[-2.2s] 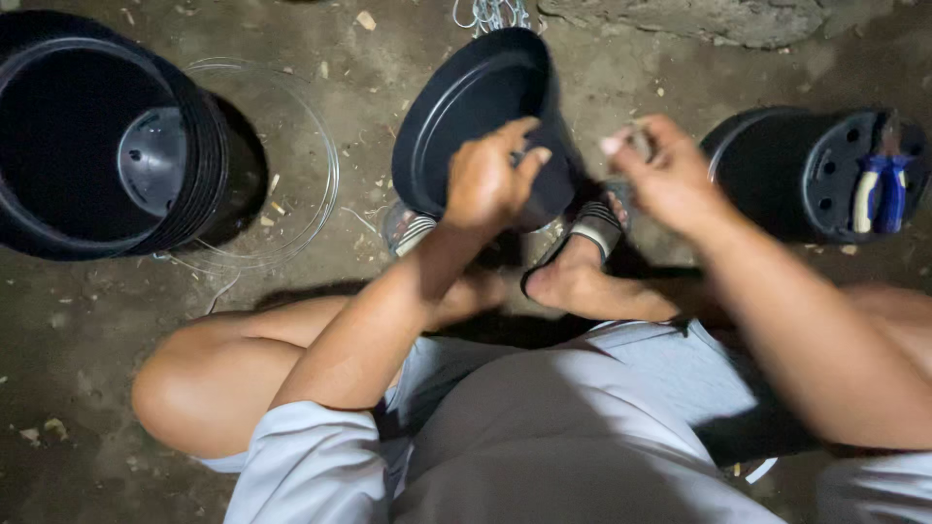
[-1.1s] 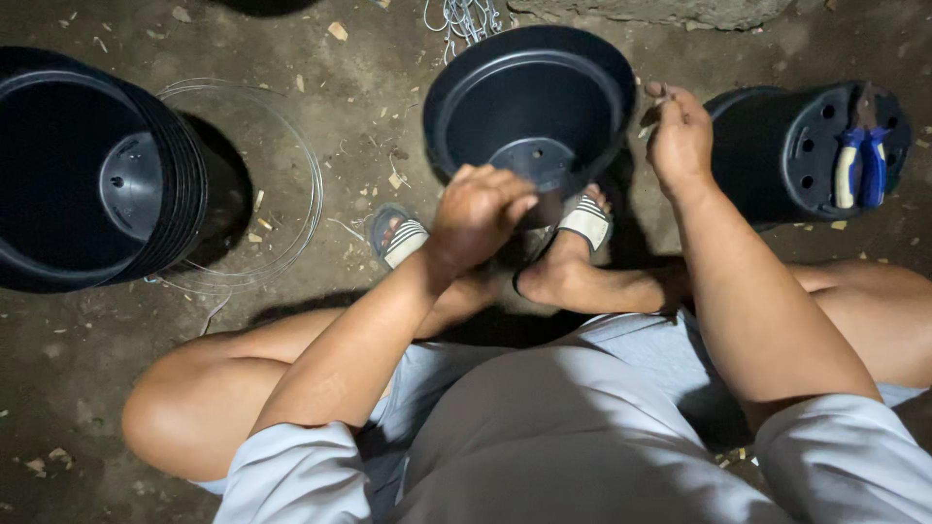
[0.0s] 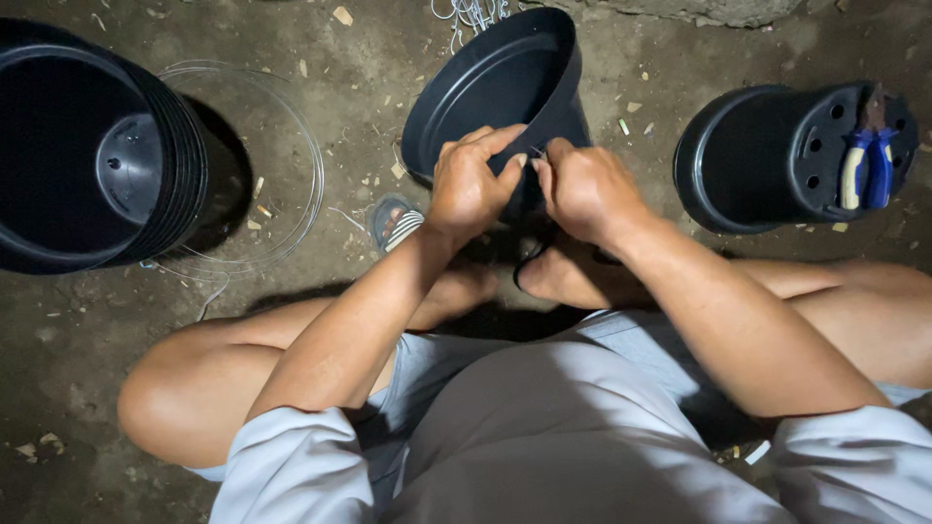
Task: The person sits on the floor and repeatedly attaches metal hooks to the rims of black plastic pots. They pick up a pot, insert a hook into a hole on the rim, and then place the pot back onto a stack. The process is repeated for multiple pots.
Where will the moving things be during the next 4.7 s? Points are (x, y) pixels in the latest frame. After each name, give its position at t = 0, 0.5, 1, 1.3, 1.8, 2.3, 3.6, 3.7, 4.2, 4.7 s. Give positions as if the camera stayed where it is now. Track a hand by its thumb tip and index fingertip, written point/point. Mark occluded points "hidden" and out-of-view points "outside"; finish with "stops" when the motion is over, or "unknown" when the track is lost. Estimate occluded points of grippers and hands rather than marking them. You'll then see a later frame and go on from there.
black plastic pot: (498, 109) (497, 107) (488, 110) (514, 128) (510, 139) (507, 129) (502, 130) (502, 129) (463, 99) (460, 95)
small metal hand tool: (540, 157) (584, 145) (631, 133) (630, 123) (628, 101) (621, 102) (613, 101) (613, 103) (584, 102) (517, 144)
left hand: (522, 156)/(524, 125) (526, 163)/(531, 117) (501, 140)/(486, 94) (547, 174)/(552, 146) (417, 141)/(414, 114) (512, 229)/(505, 201) (521, 243)/(516, 240) (519, 244)/(514, 240) (498, 141)/(492, 128) (491, 129)/(487, 113)
right hand: (539, 165)/(554, 166) (546, 162)/(558, 153) (600, 145)/(621, 148) (596, 134)/(614, 115) (605, 106)/(599, 92) (600, 95)/(595, 95) (618, 92)/(603, 101) (617, 93)/(605, 101) (578, 105)/(571, 100) (509, 148)/(505, 131)

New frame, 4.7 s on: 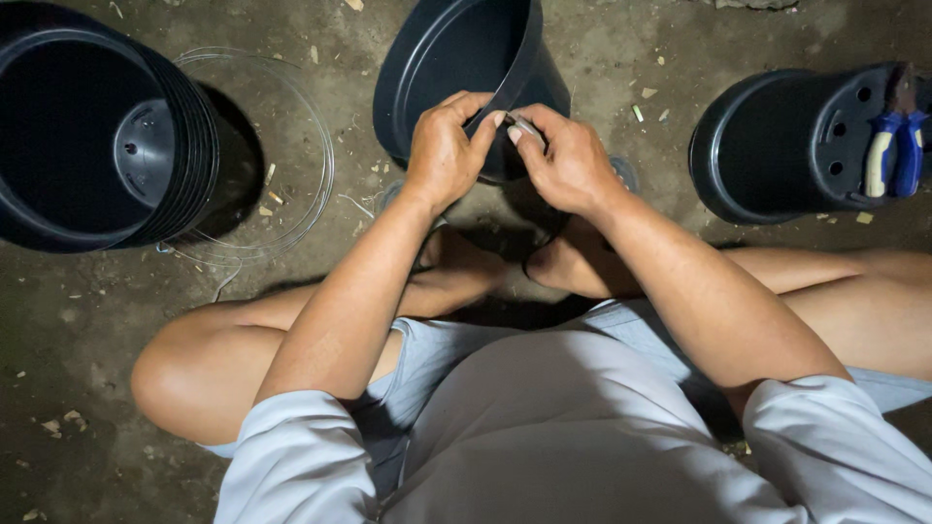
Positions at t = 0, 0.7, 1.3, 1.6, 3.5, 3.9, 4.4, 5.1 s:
black plastic pot: (90, 128) (90, 128) (90, 128) (90, 128) (90, 128) (62, 120) (37, 115) (409, 33)
small metal hand tool: (526, 130) (511, 120) hidden hidden (609, 194) (599, 200) (610, 192) (608, 187)
left hand: (499, 114)/(496, 99) (497, 129)/(496, 82) (508, 134)/(503, 88) (493, 134)/(504, 86) outside (186, 132)/(174, 124) (110, 121)/(108, 121) (392, 44)/(352, 5)
right hand: (517, 134)/(514, 117) (515, 128)/(527, 127) (511, 129)/(521, 123) (516, 122)/(527, 112) (616, 208)/(609, 192) (605, 211)/(599, 194) (610, 203)/(607, 191) (605, 197)/(599, 175)

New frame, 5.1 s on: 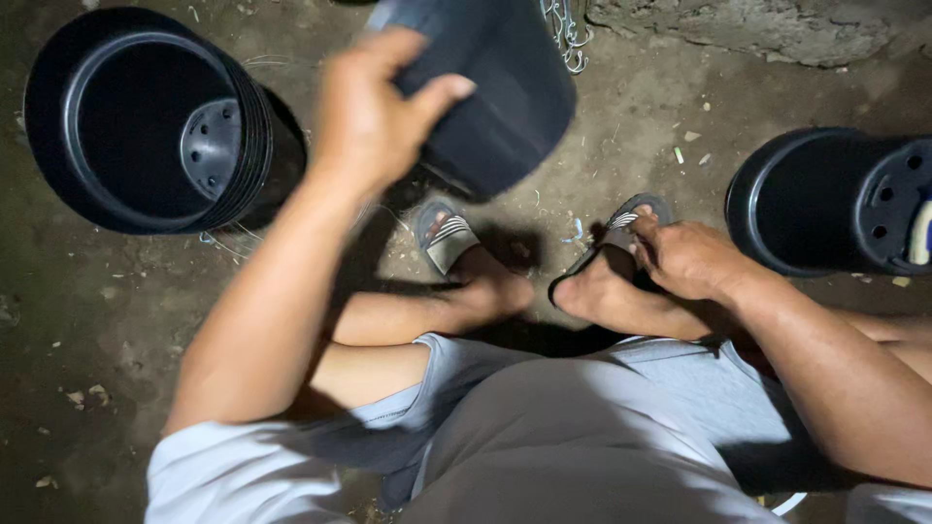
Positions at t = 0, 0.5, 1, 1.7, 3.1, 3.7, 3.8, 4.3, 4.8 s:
black plastic pot: (473, 84) (510, 128) (501, 126) (498, 127) (515, 125) (600, 144) (602, 144) (613, 154) (609, 163)
small metal hand tool: (641, 240) (602, 195) (546, 138) (545, 137) (678, 168) hidden hidden hidden hidden
left hand: (458, 95)/(425, 56) (512, 131)/(499, 99) (521, 134)/(516, 106) (522, 137)/(522, 104) (553, 147)/(542, 117) (558, 248)/(559, 245) (563, 245)/(560, 246) (567, 255)/(574, 251) (536, 287)/(566, 270)
right hand: (637, 250)/(633, 227) (608, 203)/(602, 182) (542, 146)/(540, 131) (545, 144)/(549, 139) (662, 167)/(658, 159) (707, 138)/(701, 147) (714, 135)/(708, 150) (723, 133)/(706, 146) (717, 136)/(701, 147)

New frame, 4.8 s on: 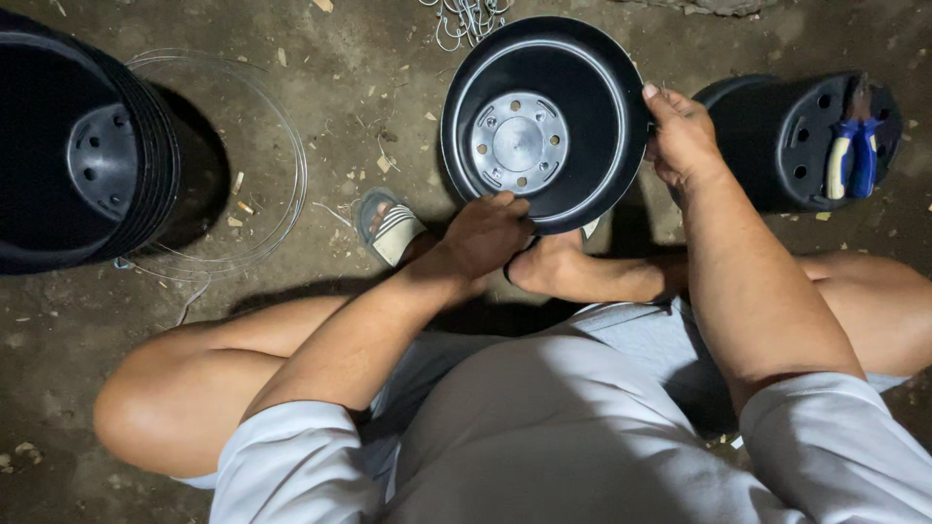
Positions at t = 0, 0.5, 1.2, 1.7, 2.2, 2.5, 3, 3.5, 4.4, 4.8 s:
black plastic pot: (543, 125) (496, 87) (489, 88) (487, 90) (482, 88) (489, 97) (470, 93) (509, 106) (507, 84) (503, 87)
small metal hand tool: hidden (652, 76) (537, 135) (530, 135) (533, 139) (534, 141) (645, 145) (639, 87) hidden hidden
left hand: (489, 263)/(517, 241) (524, 153)/(521, 138) (507, 128)/(497, 104) (508, 131)/(506, 102) (510, 135)/(509, 89) (515, 158)/(525, 102) (506, 139)/(489, 87) (408, 118)/(393, 83) (523, 194)/(527, 182) (519, 193)/(520, 194)
right hand: (648, 83)/(634, 97) (644, 84)/(640, 69) (531, 144)/(528, 126) (528, 142)/(527, 128) (532, 126)/(541, 120) (534, 148)/(549, 135) (622, 155)/(620, 150) (611, 88)/(610, 82) (599, 80)/(593, 79) (595, 85)/(588, 83)

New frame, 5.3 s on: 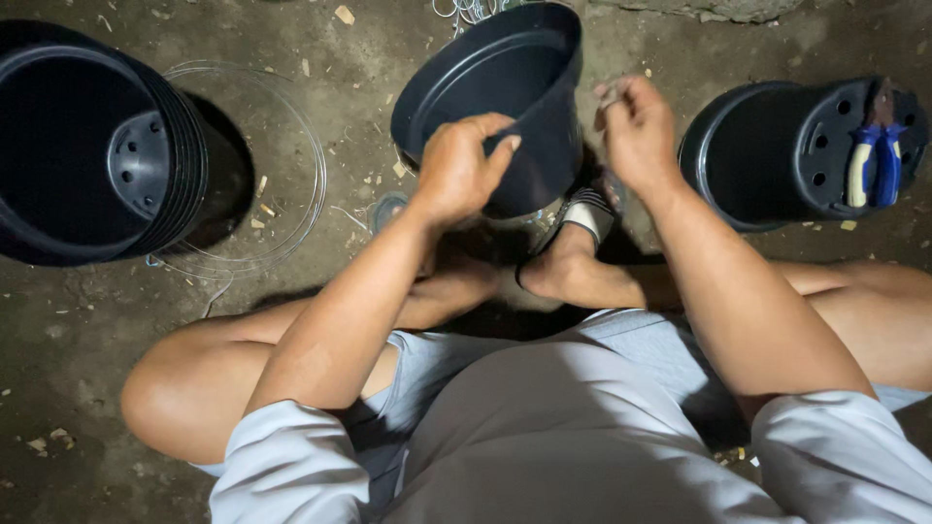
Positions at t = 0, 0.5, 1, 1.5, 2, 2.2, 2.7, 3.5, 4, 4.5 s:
black plastic pot: (492, 111) (485, 102) (485, 102) (474, 100) (469, 99) (469, 96) (466, 102) (448, 105) hidden hidden
small metal hand tool: (612, 96) (538, 138) (537, 137) hidden hidden hidden hidden (607, 189) (598, 203) (599, 207)
left hand: (516, 141)/(514, 126) (499, 123)/(498, 105) (505, 124)/(502, 104) (507, 133)/(499, 94) (511, 130)/(501, 95) (509, 129)/(506, 99) (508, 143)/(524, 89) (431, 104)/(412, 48) unknown
right hand: (606, 97)/(597, 94) (527, 142)/(526, 127) (527, 142)/(527, 131) (525, 136)/(538, 132) (524, 135)/(534, 130) (522, 137)/(534, 127) (534, 129)/(545, 119) (609, 186)/(616, 202) (595, 213)/(597, 202) (596, 216)/(597, 209)

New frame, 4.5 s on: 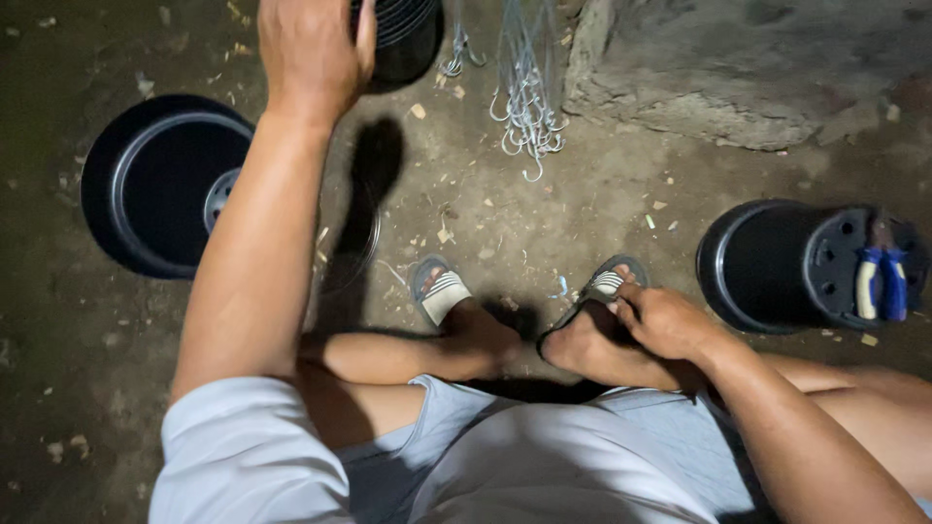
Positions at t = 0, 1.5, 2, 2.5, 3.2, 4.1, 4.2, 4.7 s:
black plastic pot: (178, 186) (310, 152) (486, 200) (485, 201) (482, 202) (492, 207) (494, 209) (499, 208)
small metal hand tool: (620, 300) (572, 282) (568, 253) (520, 217) (519, 215) (543, 223) (551, 226) (563, 240)
left hand: (354, 17)/(339, 8) (253, 148)/(222, 121) (491, 203)/(480, 183) (495, 207)/(490, 186) (500, 210)/(498, 186) (524, 232)/(530, 206) (532, 237)/(540, 210) (532, 230)/(538, 203)
right hand: (617, 308)/(618, 302) (571, 282)/(573, 277) (568, 264)/(571, 248) (514, 224)/(515, 210) (514, 220)/(517, 214) (541, 232)/(554, 230) (548, 235)/(563, 240) (562, 252)/(568, 248)

